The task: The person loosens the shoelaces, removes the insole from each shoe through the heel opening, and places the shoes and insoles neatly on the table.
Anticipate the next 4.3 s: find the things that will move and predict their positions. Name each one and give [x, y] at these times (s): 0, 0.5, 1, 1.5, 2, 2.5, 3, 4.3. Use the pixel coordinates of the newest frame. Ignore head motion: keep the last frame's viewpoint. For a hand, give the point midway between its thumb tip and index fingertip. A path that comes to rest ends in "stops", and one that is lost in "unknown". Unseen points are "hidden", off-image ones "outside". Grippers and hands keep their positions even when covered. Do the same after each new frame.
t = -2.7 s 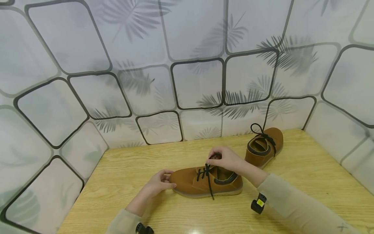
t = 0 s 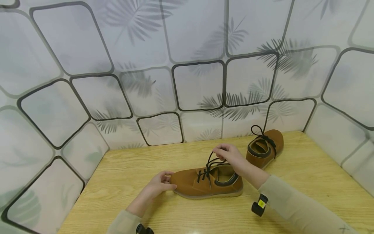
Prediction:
right hand: [213, 151] [214, 151] [212, 150] [215, 145] [223, 140] [223, 141] [223, 141] [217, 149]

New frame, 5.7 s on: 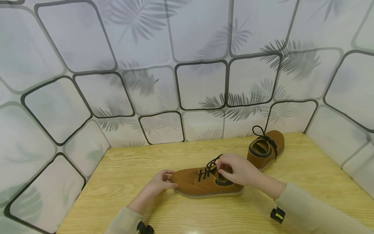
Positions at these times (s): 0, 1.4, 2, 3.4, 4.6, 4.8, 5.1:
right hand: [218, 171] [224, 178] [223, 181] [222, 178] [216, 172] [216, 170] [216, 167]

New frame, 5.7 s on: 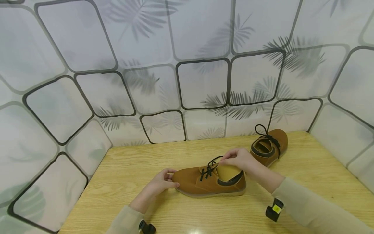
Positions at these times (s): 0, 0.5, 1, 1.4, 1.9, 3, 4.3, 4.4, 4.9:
right hand: [220, 163] [223, 158] [225, 156] [227, 157] [234, 159] [237, 161] [239, 170] [240, 171] [242, 168]

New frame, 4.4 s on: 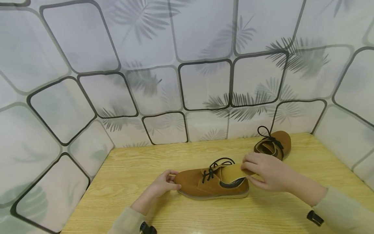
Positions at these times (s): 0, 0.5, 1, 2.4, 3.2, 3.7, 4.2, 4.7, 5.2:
tan insole: [235, 172] [235, 172] [235, 172] [238, 172] [239, 171] [241, 171] [244, 170] [246, 169] [248, 169]
right hand: [243, 172] [244, 170] [243, 170] [249, 168] [253, 169] [257, 169] [261, 166] [265, 166] [268, 165]

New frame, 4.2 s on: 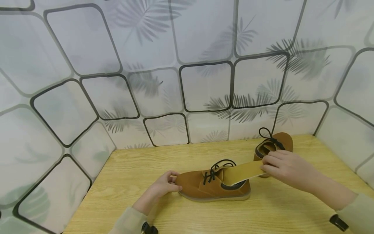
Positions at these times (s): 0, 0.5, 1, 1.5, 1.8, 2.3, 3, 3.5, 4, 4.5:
tan insole: [245, 172] [247, 171] [249, 170] [250, 170] [252, 169] [254, 169] [257, 168] [259, 168] [261, 167] [266, 166]
right hand: [263, 168] [266, 167] [270, 166] [273, 165] [276, 165] [279, 165] [287, 163] [291, 163] [296, 165] [301, 163]

